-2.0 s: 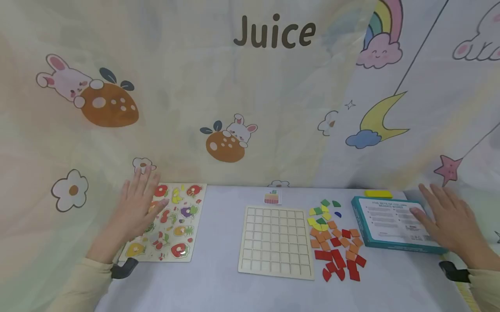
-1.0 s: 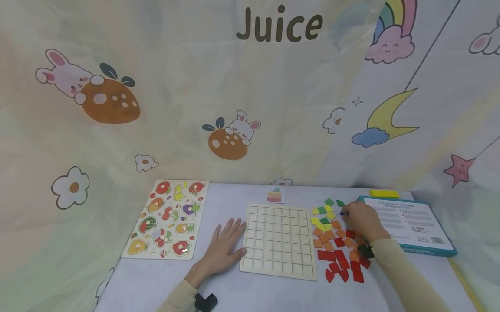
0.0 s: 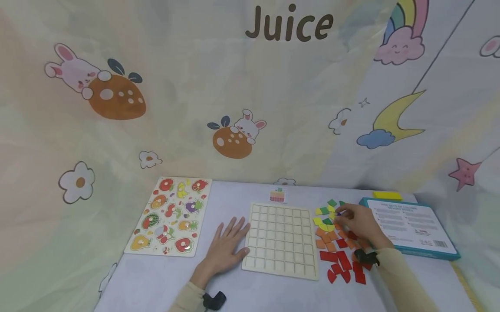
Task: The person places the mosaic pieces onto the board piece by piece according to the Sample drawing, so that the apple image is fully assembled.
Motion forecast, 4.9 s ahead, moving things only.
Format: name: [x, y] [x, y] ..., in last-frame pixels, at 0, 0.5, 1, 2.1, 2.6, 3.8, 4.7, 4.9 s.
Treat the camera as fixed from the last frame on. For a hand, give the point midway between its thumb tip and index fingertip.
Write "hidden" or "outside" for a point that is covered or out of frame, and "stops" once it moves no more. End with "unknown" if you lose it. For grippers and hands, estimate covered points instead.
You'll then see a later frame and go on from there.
blue semicircle mosaic piece: [338, 214] [310, 207] [281, 211] [270, 217] stops
right hand: [338, 218] [314, 210] [285, 214] [273, 221] [274, 222] [344, 202] [342, 204] [338, 200]

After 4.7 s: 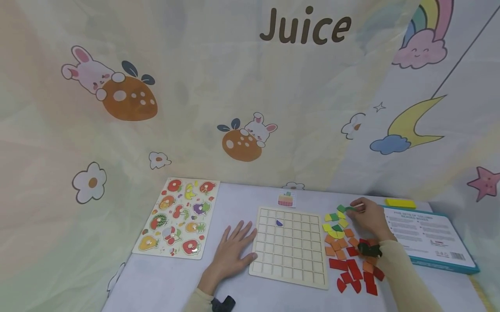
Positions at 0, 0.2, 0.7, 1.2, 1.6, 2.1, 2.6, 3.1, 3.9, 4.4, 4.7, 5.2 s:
green quarter-circle mosaic piece: [350, 208] [345, 204] [317, 202] [290, 210] [288, 214] stops
right hand: [353, 210] [348, 206] [320, 204] [292, 212] [291, 215] [292, 214] [291, 217] [296, 213] [338, 222] [339, 222] [338, 216] [332, 213]

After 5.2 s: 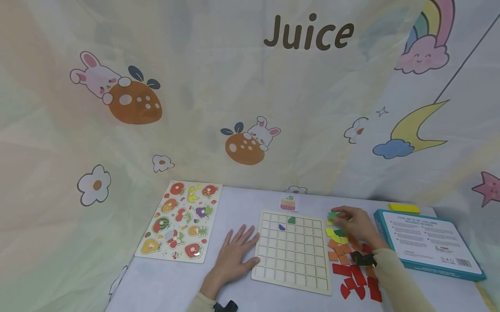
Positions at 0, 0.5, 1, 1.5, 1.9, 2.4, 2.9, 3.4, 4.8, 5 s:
green mosaic tile: [333, 216] [311, 216] [301, 219] stops
right hand: [335, 217] [314, 218] [304, 221] [303, 223] [303, 222] [303, 222] [303, 222] [307, 217] [342, 235] [343, 230]

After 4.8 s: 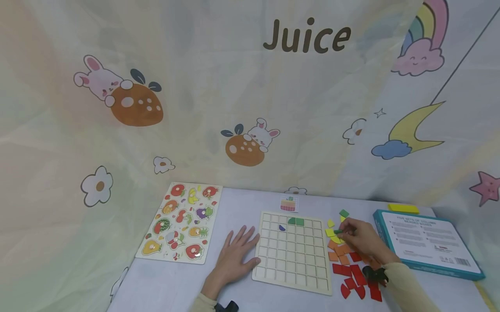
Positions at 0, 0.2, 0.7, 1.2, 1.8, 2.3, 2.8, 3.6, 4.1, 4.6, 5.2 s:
green rounded mosaic tile: [338, 231] [339, 226] [335, 218] [313, 221] [300, 227] stops
right hand: [341, 235] [342, 230] [339, 216] [318, 220] [305, 227] [304, 229] [304, 229] [303, 228] [304, 227] [336, 211] [349, 214]

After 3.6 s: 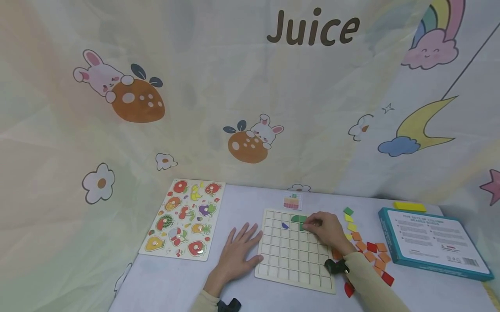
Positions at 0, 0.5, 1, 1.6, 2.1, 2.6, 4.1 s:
green mosaic tile: [348, 211] [348, 211] [348, 211] [348, 211] [350, 209] [340, 208] [295, 224]
right hand: [307, 226] [307, 225] [340, 209] [353, 212] [351, 211] [341, 209] [297, 227]

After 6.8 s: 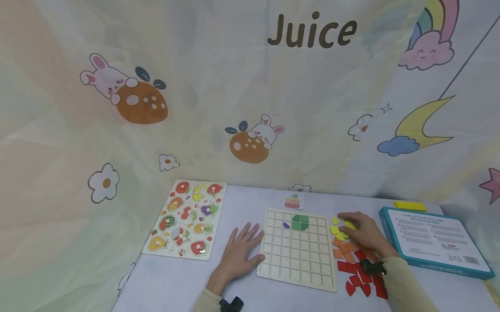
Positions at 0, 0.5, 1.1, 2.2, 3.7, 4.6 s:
yellow mosaic tile: [336, 221] [337, 221] [338, 216] [296, 212] [268, 228] [269, 230]
right hand: [340, 223] [340, 224] [340, 219] [301, 215] [272, 230] [313, 219]

